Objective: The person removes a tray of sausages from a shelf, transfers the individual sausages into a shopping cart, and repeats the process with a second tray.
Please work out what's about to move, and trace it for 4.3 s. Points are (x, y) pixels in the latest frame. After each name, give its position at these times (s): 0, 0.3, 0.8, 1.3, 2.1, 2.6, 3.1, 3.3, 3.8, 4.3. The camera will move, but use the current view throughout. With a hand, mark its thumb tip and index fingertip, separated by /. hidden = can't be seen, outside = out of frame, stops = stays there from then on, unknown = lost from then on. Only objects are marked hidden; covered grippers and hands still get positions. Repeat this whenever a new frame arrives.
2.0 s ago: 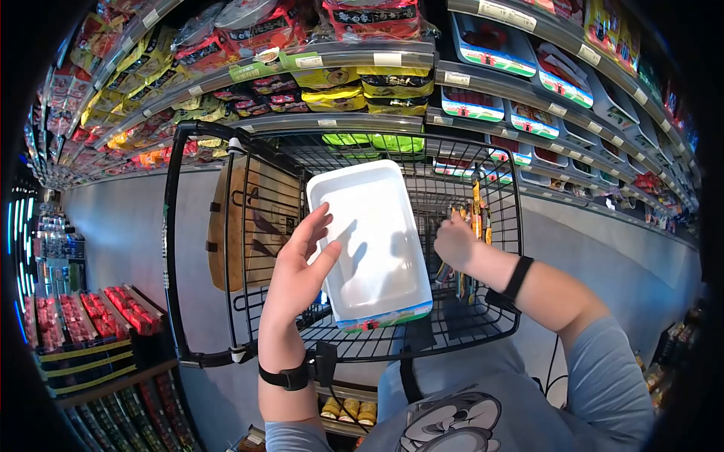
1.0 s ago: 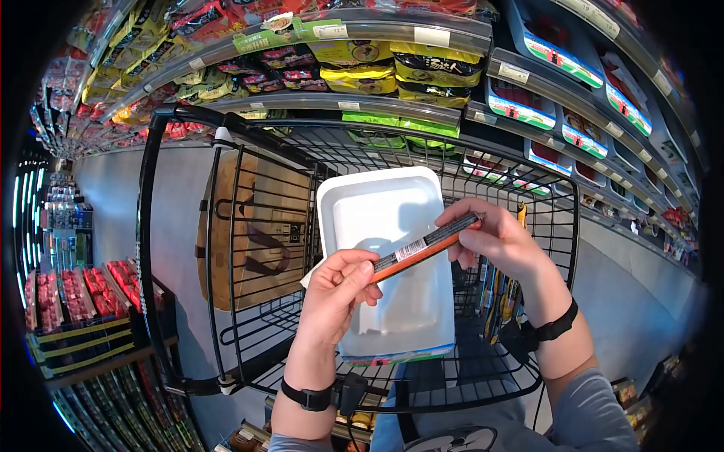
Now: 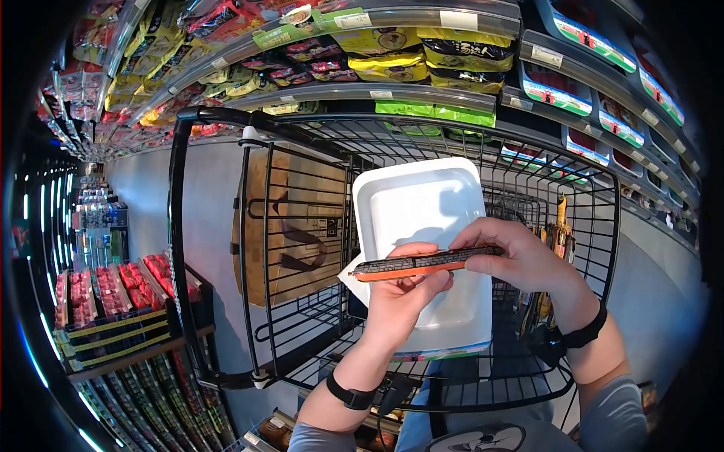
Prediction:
sausage in yellow and black wrapper: (427, 262) (431, 261) (449, 274) (479, 295) (494, 303) stops
sausage in yellow and black wrapper: hidden hidden hidden hidden (560, 299) (549, 351) (524, 385) (512, 384) (496, 375) (451, 307)
left hand: (443, 276)/(434, 246) (440, 276)/(431, 245) (451, 269)/(448, 270) (484, 296)/(474, 289) (527, 310)/(529, 287) (520, 372)/(529, 348) (493, 404)/(514, 373) (486, 404)/(508, 368) (482, 400)/(495, 360) (456, 327)/(455, 304)
right hand: (470, 267)/(457, 248) (472, 265)/(461, 246) (536, 172)/(524, 171) (569, 277)/(573, 265) (566, 267)/(576, 258) (567, 305)/(566, 279) (573, 342)/(537, 301) (551, 353)/(522, 302) (518, 347)/(498, 292) (479, 315)/(470, 291)

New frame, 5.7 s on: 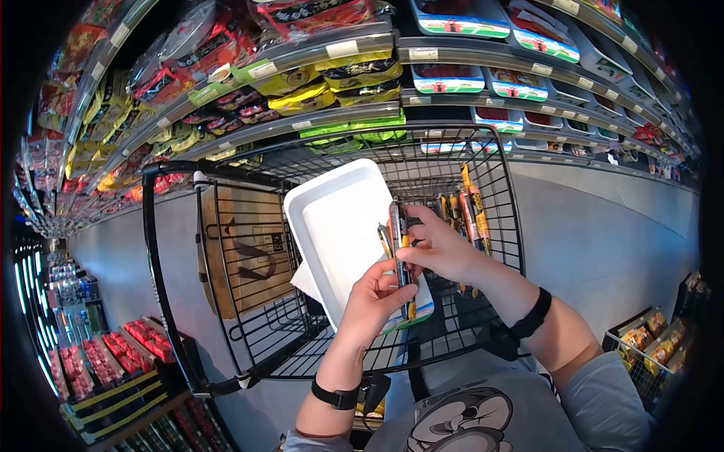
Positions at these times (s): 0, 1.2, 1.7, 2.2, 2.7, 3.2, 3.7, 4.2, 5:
sausage in yellow and black wrapper: (402, 260) (385, 269) (380, 263) (381, 257) stops
sausage in yellow and black wrapper: hidden hidden hidden hidden hidden (434, 259) (429, 269) (421, 266) (373, 266)
left hand: (413, 290)/(409, 265) (392, 291)/(388, 273) (386, 275)/(379, 265) (379, 272)/(374, 262) (403, 291)/(402, 285) (440, 297)/(434, 267) (425, 296)/(427, 273) (409, 297)/(418, 279) (385, 292)/(371, 268)
right hand: (403, 251)/(402, 218) (378, 254)/(378, 232) (384, 271)/(378, 269) (453, 231)/(455, 210) (443, 235)/(454, 215) (432, 223)/(437, 213) (425, 224)/(428, 225) (424, 230)/(408, 221) (374, 281)/(370, 275)

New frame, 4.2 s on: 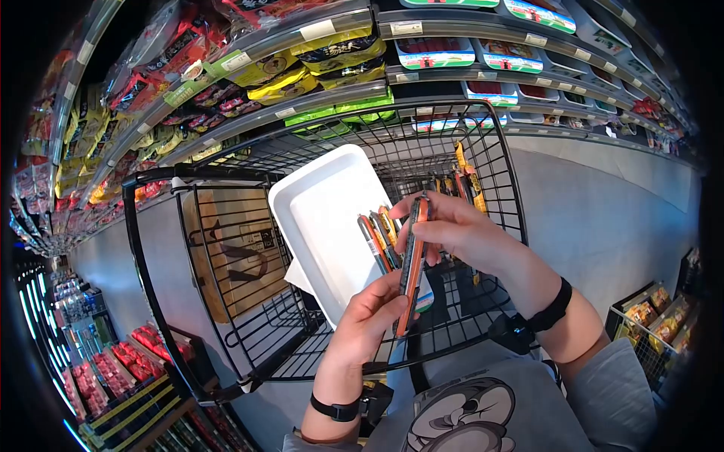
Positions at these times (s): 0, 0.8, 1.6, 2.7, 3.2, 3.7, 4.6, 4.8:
sausage in yellow and black wrapper: (413, 268) (366, 260) (364, 253) stops
sausage in yellow and black wrapper: hidden hidden hidden (416, 253) (356, 259) stops
sausage in yellow and black wrapper: hidden hidden hidden hidden hidden hidden (438, 230) (422, 239)
left hand: (403, 299)/(412, 277) (381, 286)/(364, 260) (444, 271)/(437, 250) (411, 307)/(408, 273) (370, 278)/(370, 273) (376, 285)/(372, 273) (394, 274)/(388, 253) (410, 280)/(405, 256)
right hand: (415, 226)/(397, 216) (368, 275)/(364, 268) (453, 220)/(454, 208) (426, 213)/(419, 195) (370, 259)/(371, 245) (368, 276)/(369, 281) (425, 202)/(431, 184) (419, 199)/(426, 180)

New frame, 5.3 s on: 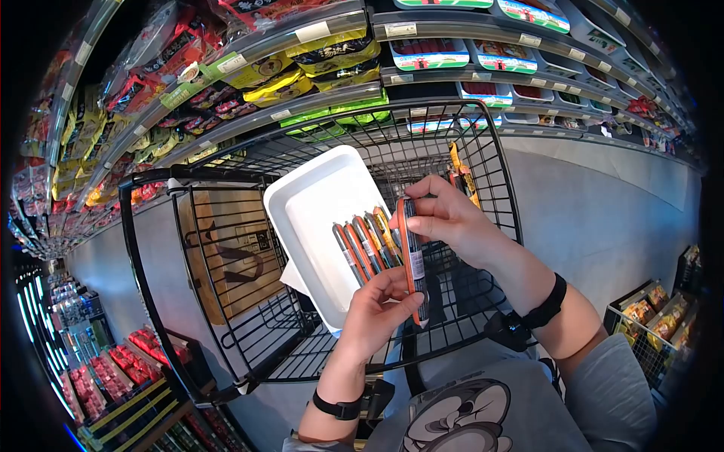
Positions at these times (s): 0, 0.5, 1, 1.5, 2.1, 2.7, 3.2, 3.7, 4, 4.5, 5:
sausage in yellow and black wrapper: (412, 261) (407, 265) (396, 264) (339, 266) stops
sausage in yellow and black wrapper: hidden hidden hidden hidden hidden (421, 248) (411, 272) (402, 277) (377, 277) (334, 278) (333, 271)
left hand: (419, 298)/(415, 271) (419, 302)/(408, 278) (410, 299)/(398, 276) (360, 293)/(344, 272) (386, 273)/(376, 253) (416, 287)/(408, 263) (415, 315)/(408, 286) unknown
right hand: (411, 218)/(408, 197) (409, 219)/(399, 198) (398, 232)/(389, 205) (344, 283)/(340, 276) (450, 196)/(455, 174) (416, 220)/(420, 182) (402, 247)/(401, 204) (395, 252)/(382, 215) (376, 259)/(374, 233) (339, 290)/(335, 289) (433, 191)/(437, 179)

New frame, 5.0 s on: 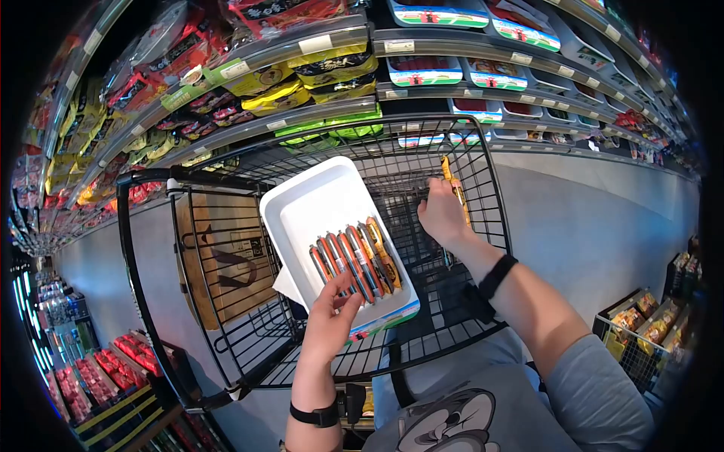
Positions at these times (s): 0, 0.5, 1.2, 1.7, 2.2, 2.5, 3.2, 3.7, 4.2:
sausage in yellow and black wrapper: hidden hidden (413, 262) (409, 267) (399, 275) (399, 273) (394, 268) (383, 275) (333, 279)
left hand: (360, 297)/(348, 276) (409, 269)/(408, 251) (418, 307)/(408, 274) (417, 315)/(409, 277) (391, 306)/(402, 283) (387, 304)/(400, 280) (385, 300)/(390, 276) (384, 302)/(386, 282) (342, 297)/(336, 285)
right hand: (426, 202)/(429, 190) (430, 228)/(430, 205) (410, 229)/(411, 202) (394, 238)/(403, 218) (404, 234)/(395, 229) (399, 235)/(398, 231) (391, 239)/(397, 233) (376, 246)/(378, 235) (337, 273)/(335, 269)

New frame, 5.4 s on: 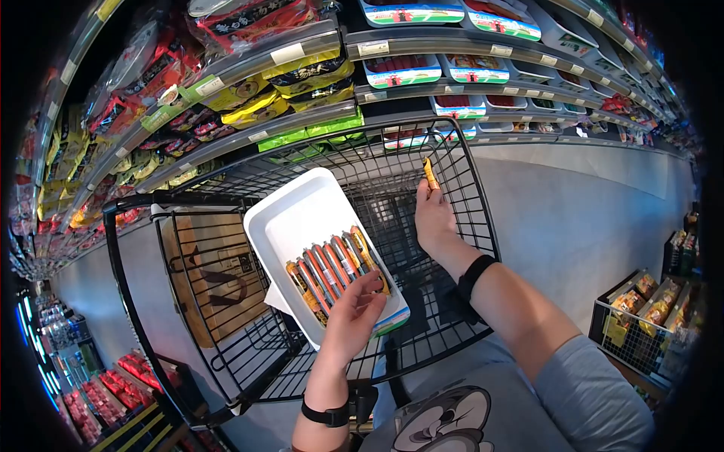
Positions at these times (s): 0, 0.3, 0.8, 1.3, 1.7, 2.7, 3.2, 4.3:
sausage in yellow and black wrapper: hidden (393, 266) (375, 288) (365, 288) (365, 292) (360, 264) (368, 260) (368, 260)
left hand: (384, 298)/(379, 275) (384, 298)/(378, 279) (387, 324)/(380, 298) (384, 325)/(357, 305) (384, 327)/(359, 308) (386, 298)/(370, 271) (390, 293)/(386, 275) (392, 324)/(382, 303)
right hand: (428, 216)/(428, 182) (381, 244)/(376, 206) (369, 261)/(355, 229) (371, 266)/(356, 246) (368, 276)/(354, 247) (364, 283)/(363, 281) (424, 219)/(434, 202) (379, 260)/(368, 258)

